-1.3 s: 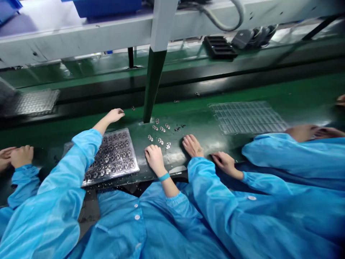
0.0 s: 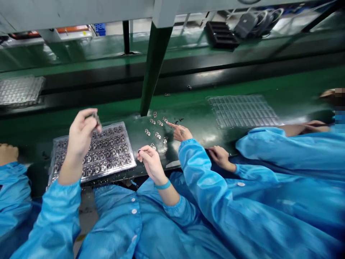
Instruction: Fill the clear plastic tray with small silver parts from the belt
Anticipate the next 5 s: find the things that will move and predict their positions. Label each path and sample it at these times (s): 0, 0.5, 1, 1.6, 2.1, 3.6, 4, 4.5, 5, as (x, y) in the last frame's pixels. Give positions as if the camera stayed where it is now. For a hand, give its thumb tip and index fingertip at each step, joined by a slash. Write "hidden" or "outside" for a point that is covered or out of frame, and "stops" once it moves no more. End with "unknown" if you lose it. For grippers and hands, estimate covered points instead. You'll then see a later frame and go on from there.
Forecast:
small silver part: (96, 119) (126, 158) (130, 155) (126, 156) (126, 158) (116, 166) (117, 164) hidden hidden
left hand: (97, 120)/(96, 112) (126, 160)/(126, 151) (130, 161)/(131, 153) (128, 162)/(130, 154) (128, 163)/(129, 155) (123, 167)/(128, 160) (125, 166)/(127, 159) (95, 158)/(98, 152) (80, 151)/(81, 147)
right hand: (138, 151)/(140, 152) (134, 158)/(136, 159) (135, 156)/(138, 158) (132, 156)/(135, 159) (131, 157)/(135, 161) (129, 159)/(128, 163) (125, 161)/(128, 165) (134, 146)/(135, 148) (150, 136)/(152, 134)

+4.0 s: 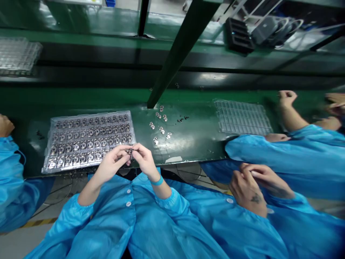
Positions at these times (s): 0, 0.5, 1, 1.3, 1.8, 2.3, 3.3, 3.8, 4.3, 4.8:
small silver part: (129, 152) hidden hidden hidden hidden (75, 125) (112, 139) (132, 146) hidden hidden
left hand: (131, 155)/(132, 148) (99, 144)/(101, 138) (80, 135)/(81, 130) (85, 136)/(82, 131) (119, 141)/(122, 139) (81, 133)/(80, 140) (122, 149)/(123, 149) (131, 148)/(129, 153) (110, 144)/(108, 149) (63, 138)/(63, 141)
right hand: (132, 151)/(132, 155) (140, 137)/(139, 139) (153, 129)/(154, 127) (152, 130)/(152, 129) (135, 130)/(139, 125) (141, 136)/(144, 136) (140, 144)/(144, 140) (134, 144)/(137, 143) (140, 146)/(137, 144) (146, 145)/(143, 145)

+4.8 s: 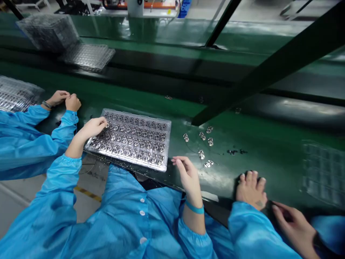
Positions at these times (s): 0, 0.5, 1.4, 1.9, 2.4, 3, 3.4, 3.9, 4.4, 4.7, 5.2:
small silver part: (186, 137) (186, 137) (186, 137) (185, 140) (165, 123) hidden hidden hidden hidden hidden hidden
small silver part: (202, 154) (202, 154) (202, 154) (202, 154) (202, 154) (202, 154) (202, 154) (202, 154) (205, 150) (206, 151) (170, 136)
left hand: (106, 124)/(105, 126) (110, 124)/(108, 126) (115, 132)/(114, 124) (106, 136)/(107, 131) (113, 134)/(113, 127) (114, 136)/(113, 127) (114, 135)/(114, 126) (119, 132)/(119, 124) (197, 147)/(198, 144) (204, 148)/(202, 148) (201, 154)/(203, 157)
right hand: (177, 160)/(174, 158) (178, 163)/(174, 157) (187, 146)/(188, 144) (186, 141)/(186, 140) (166, 124)/(168, 126) (164, 121)/(167, 123) (163, 121)/(166, 122) (167, 120)/(169, 117) (208, 159)/(211, 160) (208, 158)/(213, 157) (207, 162)/(213, 163)

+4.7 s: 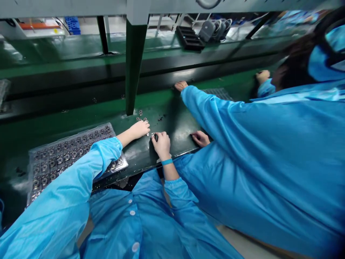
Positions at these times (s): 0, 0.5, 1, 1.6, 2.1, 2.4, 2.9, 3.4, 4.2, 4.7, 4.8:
small silver part: (148, 133) (114, 140) (30, 156) outside (26, 176) (39, 170) (39, 170) (41, 167) hidden hidden hidden
small silver part: (154, 135) (153, 139) (117, 162) (44, 171) (49, 164) (54, 159) (52, 161) (50, 168) hidden hidden hidden
left hand: (145, 132)/(145, 132) (145, 137)/(148, 138) (30, 161)/(22, 161) outside (31, 182)/(32, 171) (42, 177)/(43, 168) (40, 176)/(42, 168) (40, 172)/(45, 165) (38, 169)/(45, 164) (116, 131)/(118, 130) (128, 127)/(129, 126)
right hand: (152, 136)/(154, 133) (153, 139)/(157, 137) (118, 160)/(124, 154) (45, 168)/(45, 164) (53, 162)/(52, 162) (57, 159)/(56, 158) (57, 160)/(55, 159) (55, 163)/(52, 163) (63, 154)/(68, 156) (148, 124)/(144, 122) (150, 121)/(145, 118)

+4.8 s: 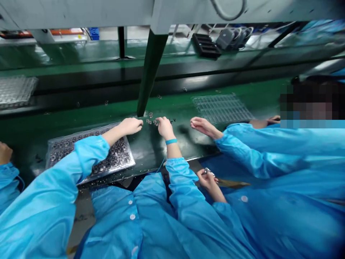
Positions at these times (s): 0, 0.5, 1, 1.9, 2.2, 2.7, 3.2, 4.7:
small silver part: (149, 122) (150, 124) (144, 129) (107, 134) (108, 130) hidden hidden hidden
small silver part: (156, 123) (156, 123) (161, 126) (113, 131) (115, 128) hidden hidden hidden
small silver part: (150, 115) (150, 115) (150, 115) (150, 115) (150, 115) (150, 115) (152, 116) (109, 124)
left hand: (139, 127)/(140, 126) (148, 124)/(150, 121) (142, 131)/(143, 130) (108, 134)/(109, 131) (108, 132)/(109, 129) (110, 132)/(108, 129) (114, 139)/(115, 133) (98, 125)/(99, 117)
right hand: (161, 124)/(156, 120) (157, 126)/(155, 123) (163, 125)/(163, 124) (114, 129)/(114, 128) (116, 128)/(115, 128) (141, 121)/(141, 123) (154, 118)/(153, 114) (110, 129)/(111, 123)

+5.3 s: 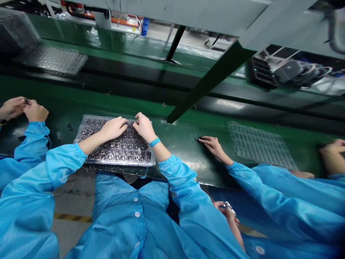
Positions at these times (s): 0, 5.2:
right hand: (135, 123)/(136, 120) (191, 131)/(188, 134)

